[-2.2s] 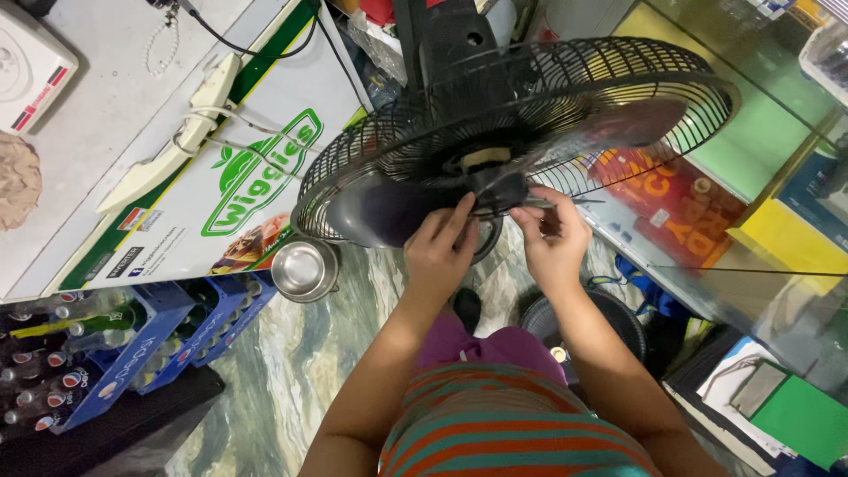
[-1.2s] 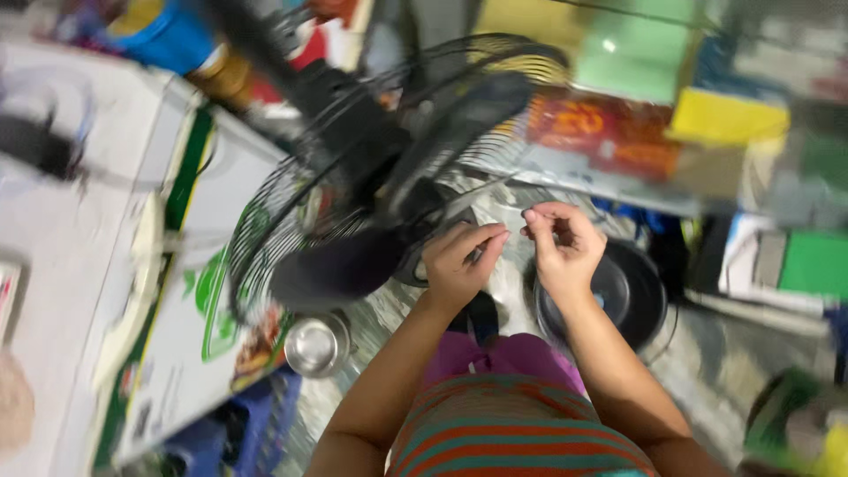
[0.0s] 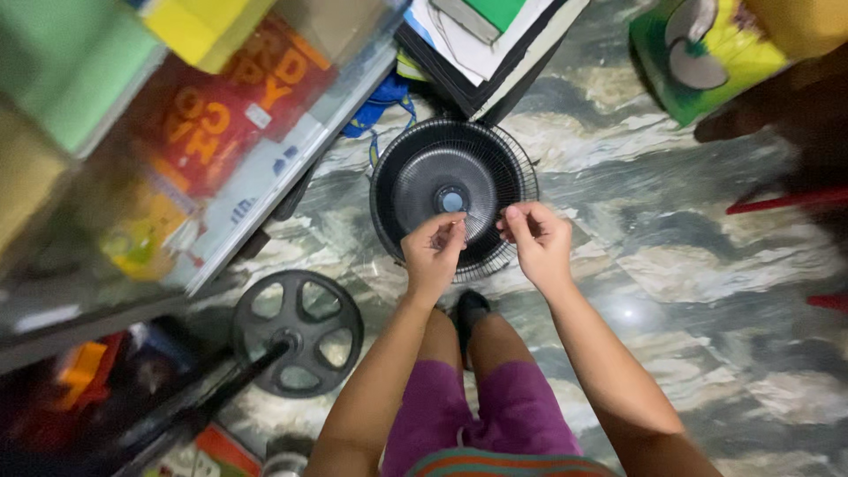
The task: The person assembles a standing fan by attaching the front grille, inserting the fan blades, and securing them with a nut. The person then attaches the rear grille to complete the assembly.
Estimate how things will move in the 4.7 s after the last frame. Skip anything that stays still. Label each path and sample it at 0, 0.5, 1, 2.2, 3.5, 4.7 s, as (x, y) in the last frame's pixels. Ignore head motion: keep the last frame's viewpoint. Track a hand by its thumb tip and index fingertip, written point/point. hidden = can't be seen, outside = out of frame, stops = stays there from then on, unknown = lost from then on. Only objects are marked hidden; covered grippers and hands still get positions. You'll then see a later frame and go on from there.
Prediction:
cream plastic blade nut: (397, 251) (397, 251) (454, 203) outside outside outside
left hand: (462, 225)/(462, 215) (452, 216)/(452, 207) (462, 224)/(456, 214) (334, 362)/(318, 343) outside outside
right hand: (512, 211)/(505, 216) (469, 207)/(470, 203) (461, 224)/(461, 212) (346, 377)/(337, 357) (204, 447)/(183, 438) (216, 441)/(189, 448)

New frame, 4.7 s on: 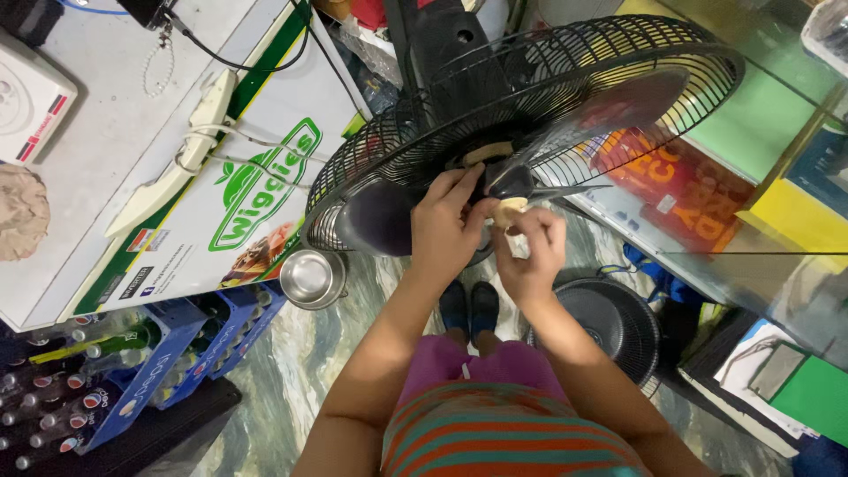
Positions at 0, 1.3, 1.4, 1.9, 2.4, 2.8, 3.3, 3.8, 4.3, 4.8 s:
right hand: (495, 230)/(518, 217) (499, 224)/(516, 217) (491, 232)/(520, 220) (496, 220)/(517, 213) (492, 234)/(525, 217) (498, 232)/(526, 218) (497, 227)/(516, 216) (500, 221)/(522, 212) (505, 221)/(528, 218) (504, 229)/(537, 212)

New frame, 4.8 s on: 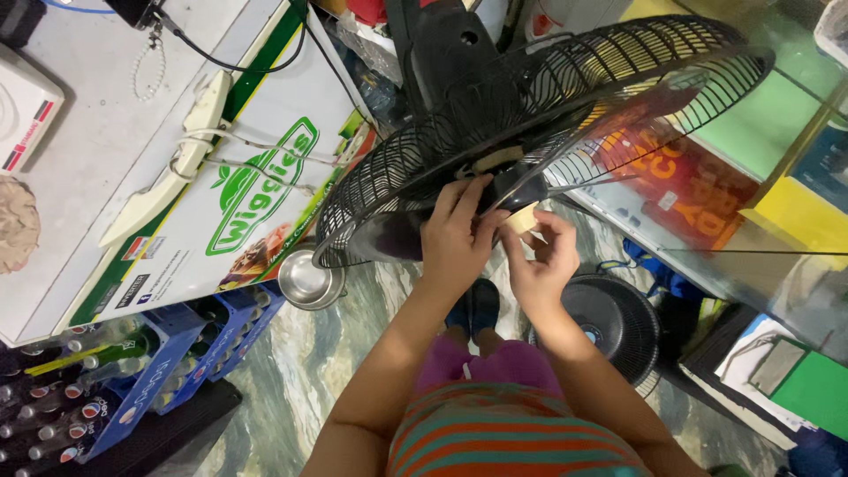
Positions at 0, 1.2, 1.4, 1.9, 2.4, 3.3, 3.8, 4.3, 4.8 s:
dark plastic fan blades: (518, 187) (518, 185) (517, 183) (520, 186) (520, 190) (515, 196) (524, 218) (514, 216) (511, 205)
left hand: (504, 208)/(486, 177) (507, 209)/(485, 178) (507, 208)/(485, 179) (508, 207)/(486, 178) (506, 211)/(485, 181) (493, 218)/(474, 184) (477, 220)/(464, 187) (465, 220)/(460, 192) (469, 211)/(453, 182)
right hand: (505, 232)/(538, 214) (505, 226)/(524, 218) (505, 231)/(538, 212) (511, 225)/(536, 215) (507, 240)/(533, 228) (505, 229)/(532, 191) (509, 231)/(539, 205) (545, 247)/(534, 239) (522, 243)/(520, 234)

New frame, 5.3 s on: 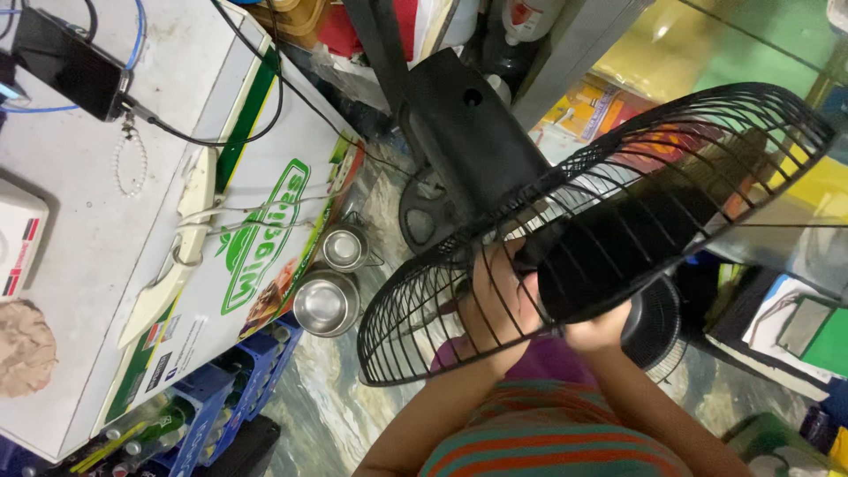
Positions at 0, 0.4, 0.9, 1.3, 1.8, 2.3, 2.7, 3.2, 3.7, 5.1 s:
dark plastic fan blades: (572, 261) (576, 261) (588, 265) (590, 273) (575, 269) (576, 271) (578, 275) (578, 277) (592, 290) (573, 281)
left hand: (535, 268)/(517, 237) (545, 277)/(530, 243) (549, 290)/(540, 248) (552, 299)/(552, 254) (540, 290)/(534, 258) (546, 297)/(545, 261) (545, 295)/(536, 255) (548, 297)/(539, 264) (551, 304)/(552, 263) (546, 289)/(536, 258)
right hand: (565, 288)/(564, 280) (560, 299)/(586, 278) (563, 296)/(591, 283) (559, 295)/(595, 281) (553, 286)/(581, 289) (555, 294)/(582, 288) (548, 304)/(590, 283) (549, 298)/(587, 273) (551, 313)/(565, 295) (550, 295)/(571, 282)

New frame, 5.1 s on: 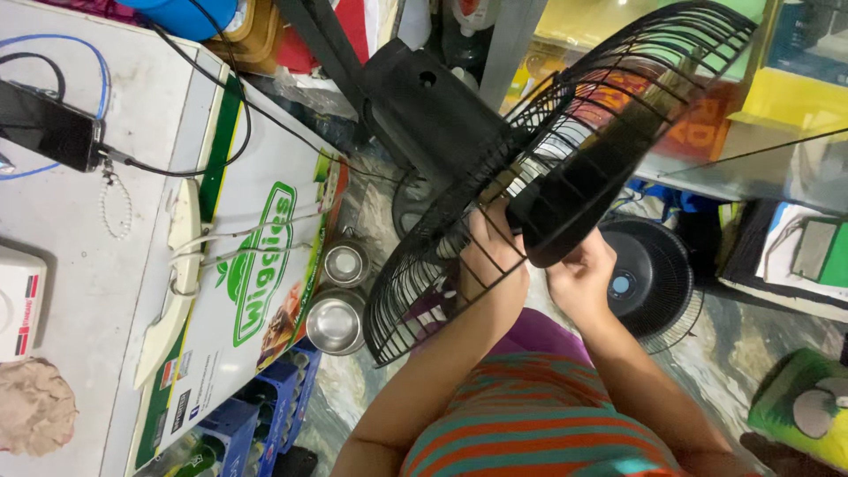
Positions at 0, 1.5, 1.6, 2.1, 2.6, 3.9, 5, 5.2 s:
right hand: (535, 239)/(552, 223) (533, 247)/(556, 224) (535, 244)/(549, 224) (539, 239)/(553, 210) (542, 237)/(554, 218) (515, 242)/(552, 210) (541, 249)/(582, 217) (548, 246)/(576, 217)

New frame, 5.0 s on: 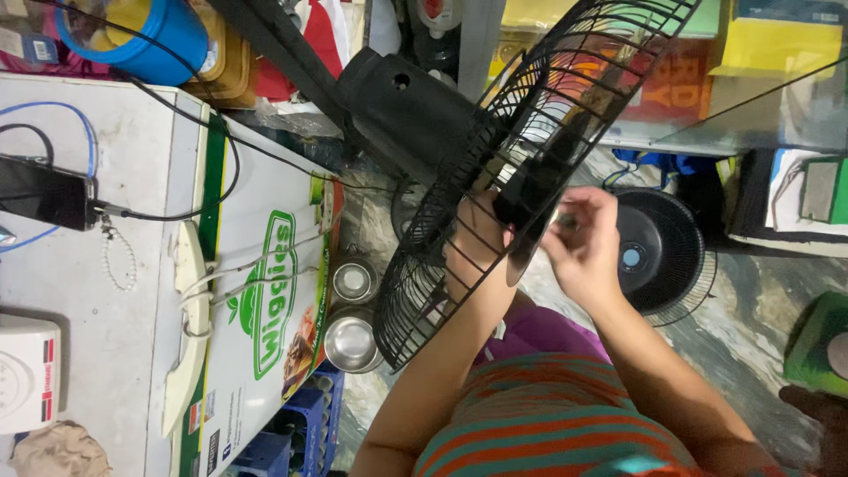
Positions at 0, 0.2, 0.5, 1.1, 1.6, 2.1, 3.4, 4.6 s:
right hand: (537, 234)/(574, 196) (544, 230)/(568, 197) (557, 199)/(547, 204) (557, 218)/(562, 210) (566, 200)/(542, 236) (557, 201)/(546, 215) (551, 203)/(551, 203) (535, 236)/(561, 202)

